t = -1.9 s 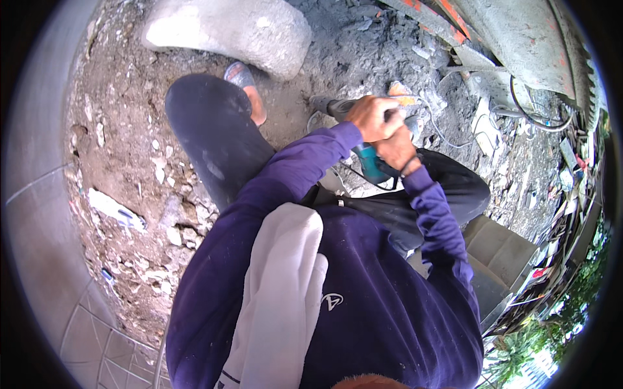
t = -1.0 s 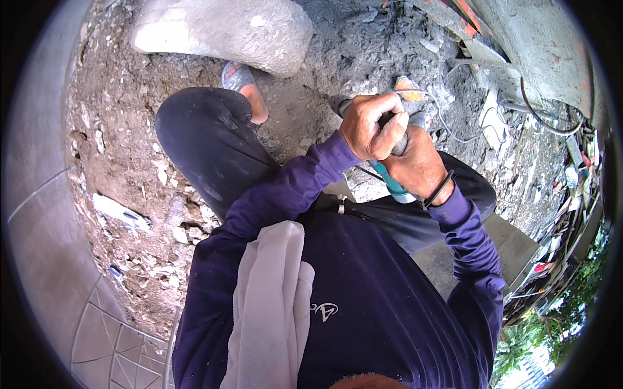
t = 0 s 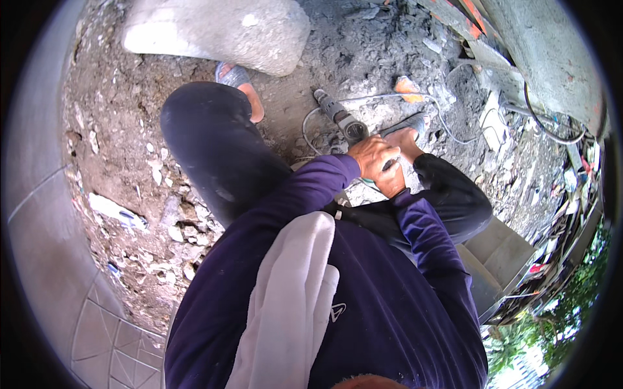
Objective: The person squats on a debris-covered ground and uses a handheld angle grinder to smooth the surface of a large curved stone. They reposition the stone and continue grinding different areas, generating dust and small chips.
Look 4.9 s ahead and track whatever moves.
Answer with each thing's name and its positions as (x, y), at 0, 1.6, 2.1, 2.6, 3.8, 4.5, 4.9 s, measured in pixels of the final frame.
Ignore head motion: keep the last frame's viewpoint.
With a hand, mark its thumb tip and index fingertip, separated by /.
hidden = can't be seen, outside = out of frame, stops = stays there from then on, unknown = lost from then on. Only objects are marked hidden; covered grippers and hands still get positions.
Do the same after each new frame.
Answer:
teal and grey corded power tool: (362, 146) (392, 148) (371, 91) (368, 100) (326, 104) (372, 166) (319, 88)
left hand: (395, 164)/(391, 156) (406, 62)/(404, 74) outside/(331, 1) (332, 12)/(341, 21) (305, 63)/(314, 77) (385, 120)/(378, 121) (314, 16)/(324, 28)
right hand: (374, 167)/(375, 163) (387, 123)/(401, 127) (327, 57)/(347, 62) (338, 70)/(353, 75) (307, 120)/(311, 107) (361, 153)/(369, 134) (321, 74)/(327, 62)

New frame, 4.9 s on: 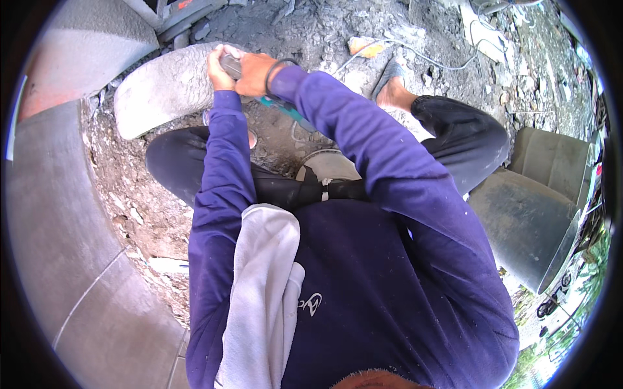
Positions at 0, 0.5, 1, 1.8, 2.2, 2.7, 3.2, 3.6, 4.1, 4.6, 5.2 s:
teal and grey corded power tool: (261, 95) (341, 128) (336, 123) (311, 111) (281, 31) (326, 132) (325, 136) (303, 143) (309, 140) (308, 140) (340, 109)
left hand: (224, 49)/(237, 52) (345, 93)/(342, 95) (346, 102)/(345, 97) (283, 60)/(280, 60) (195, 56)/(194, 58) (300, 83)/(309, 77) (322, 69)/(328, 80) (289, 93)/(296, 95) (301, 100)/(304, 99) (310, 111)/(308, 109) (378, 93)/(365, 85)
right hand: (247, 85)/(253, 74) (344, 130)/(344, 116) (342, 127)/(348, 120) (302, 104)/(304, 94) (240, 22)/(253, 17) (312, 125)/(317, 104) (331, 131)/(324, 112) (300, 130)/(304, 122) (306, 131)/(311, 123) (307, 137)/(313, 129) (362, 111)/(362, 111)

